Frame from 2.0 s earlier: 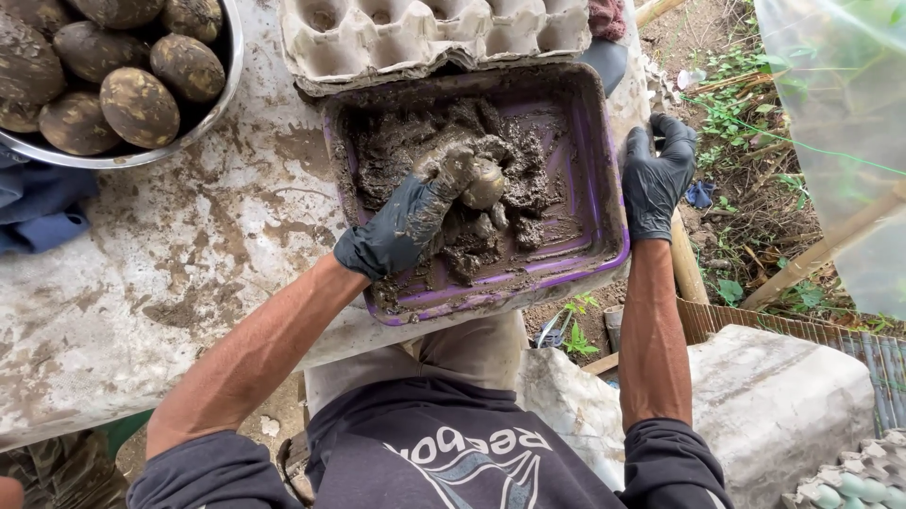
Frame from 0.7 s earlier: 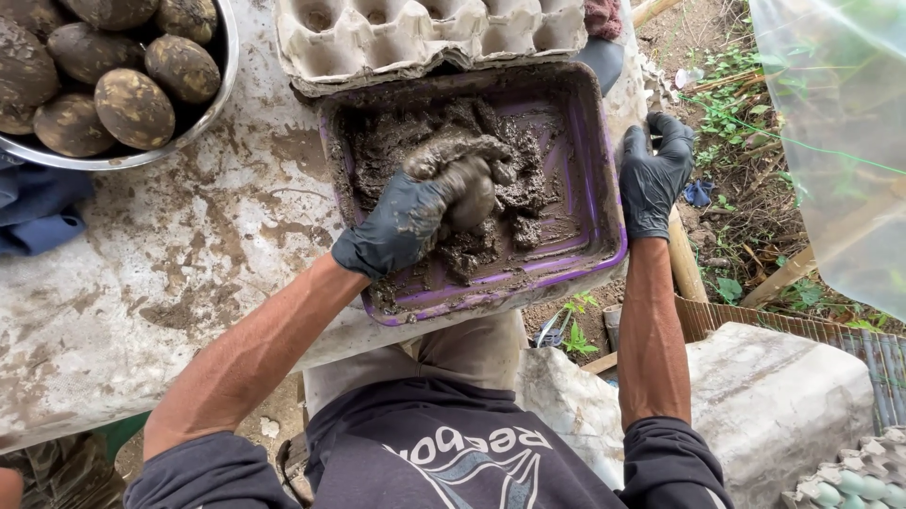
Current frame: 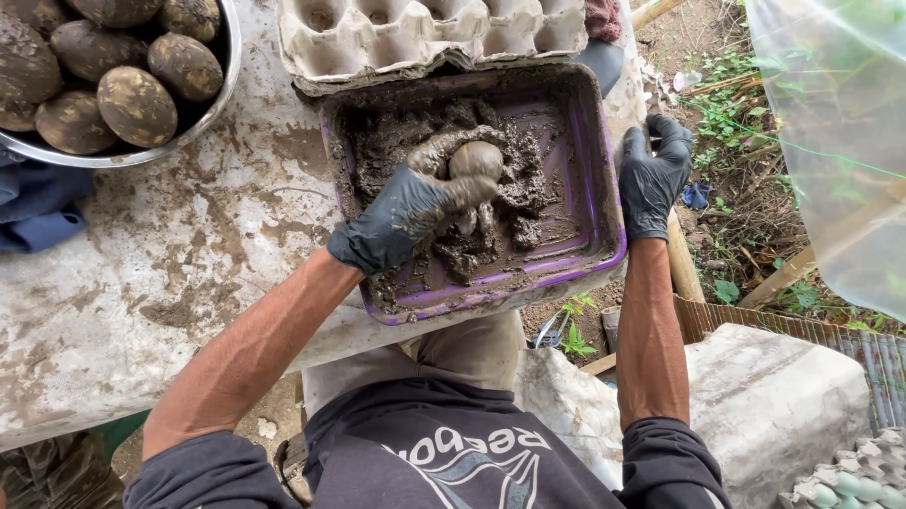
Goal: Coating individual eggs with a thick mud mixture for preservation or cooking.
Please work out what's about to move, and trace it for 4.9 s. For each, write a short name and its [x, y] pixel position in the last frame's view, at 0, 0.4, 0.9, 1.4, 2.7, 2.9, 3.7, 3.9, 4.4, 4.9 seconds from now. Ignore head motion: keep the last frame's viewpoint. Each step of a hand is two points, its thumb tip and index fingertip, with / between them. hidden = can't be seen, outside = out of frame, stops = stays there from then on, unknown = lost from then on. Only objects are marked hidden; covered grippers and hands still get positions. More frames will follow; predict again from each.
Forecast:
mud-coated egg: [476, 165] [476, 166] [483, 175] [485, 172] [463, 184] [473, 178] [453, 182] [476, 179] [490, 207] [460, 195]
left hand: [500, 175]/[493, 145] [468, 151]/[476, 133] [453, 154]/[475, 144] [507, 161]/[497, 143] [465, 151]/[467, 132] [469, 154]/[471, 137] [477, 163]/[481, 144] [471, 172]/[475, 153] [482, 181]/[489, 165] [453, 146]/[472, 156]

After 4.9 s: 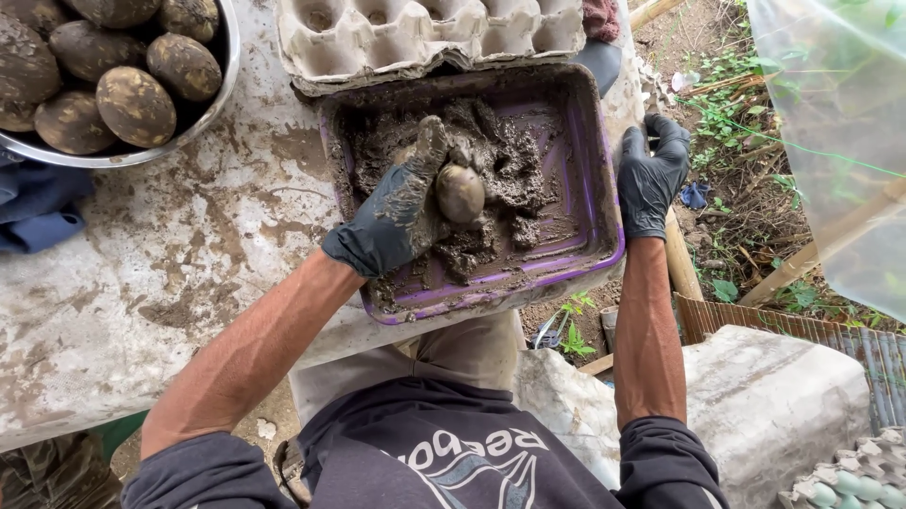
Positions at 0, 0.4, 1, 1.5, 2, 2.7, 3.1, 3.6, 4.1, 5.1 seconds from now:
mud-coated egg: [459, 194] [474, 176] [442, 189] [462, 176] [444, 183] [446, 186] [458, 178] [446, 187] [447, 166] [458, 143]
left hand: [451, 144]/[470, 154] [490, 171]/[486, 148] [504, 186]/[479, 142] [504, 202]/[470, 133] [468, 171]/[474, 144] [423, 141]/[466, 152] [500, 172]/[455, 130] [459, 169]/[440, 124] [417, 123]/[451, 131] [440, 150]/[467, 126]
right hand: [636, 130]/[648, 118] [634, 131]/[646, 119] [636, 131]/[646, 119] [635, 131]/[647, 119] [637, 131]/[648, 120] [638, 131]/[647, 119] [635, 132]/[646, 119] [635, 130]/[645, 119] [652, 36]/[646, 30] [644, 27]/[636, 32]

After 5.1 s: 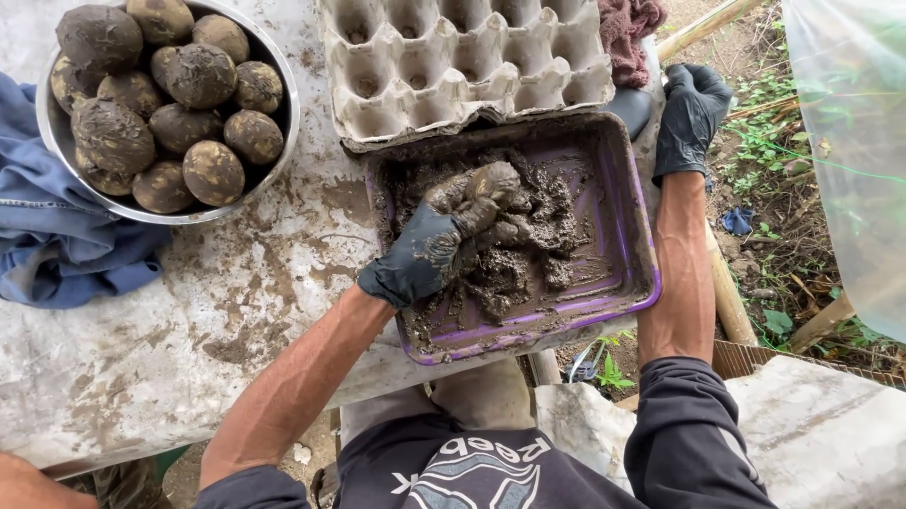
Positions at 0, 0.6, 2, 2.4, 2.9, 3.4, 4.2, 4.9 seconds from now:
mud-coated egg: [494, 187] [475, 207] [472, 211] [489, 223] [492, 228] [486, 227] [492, 214] [484, 210]
left hand: [477, 195]/[502, 170] [500, 214]/[485, 192] [445, 166]/[482, 175] [486, 215]/[496, 144] [502, 213]/[508, 160] [505, 237]/[478, 161] [514, 226]/[504, 173] [515, 233]/[504, 188]

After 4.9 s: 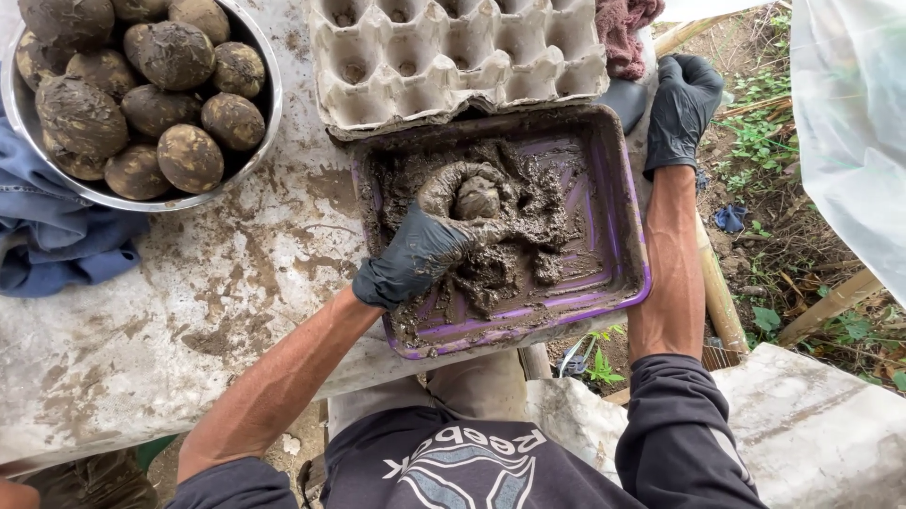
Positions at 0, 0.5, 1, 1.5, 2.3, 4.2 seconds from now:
mud-coated egg: [477, 202] [474, 230] [487, 220] [501, 221] [492, 218] hidden
left hand: [508, 226]/[498, 180] [469, 192]/[505, 182] [491, 206]/[507, 176] [506, 272]/[516, 179] [513, 245]/[516, 186] unknown
right hand: [668, 55]/[658, 62] [669, 56]/[660, 61] [668, 57]/[661, 60] [664, 60]/[657, 62] [665, 60]/[656, 65] [689, 58]/[686, 58]

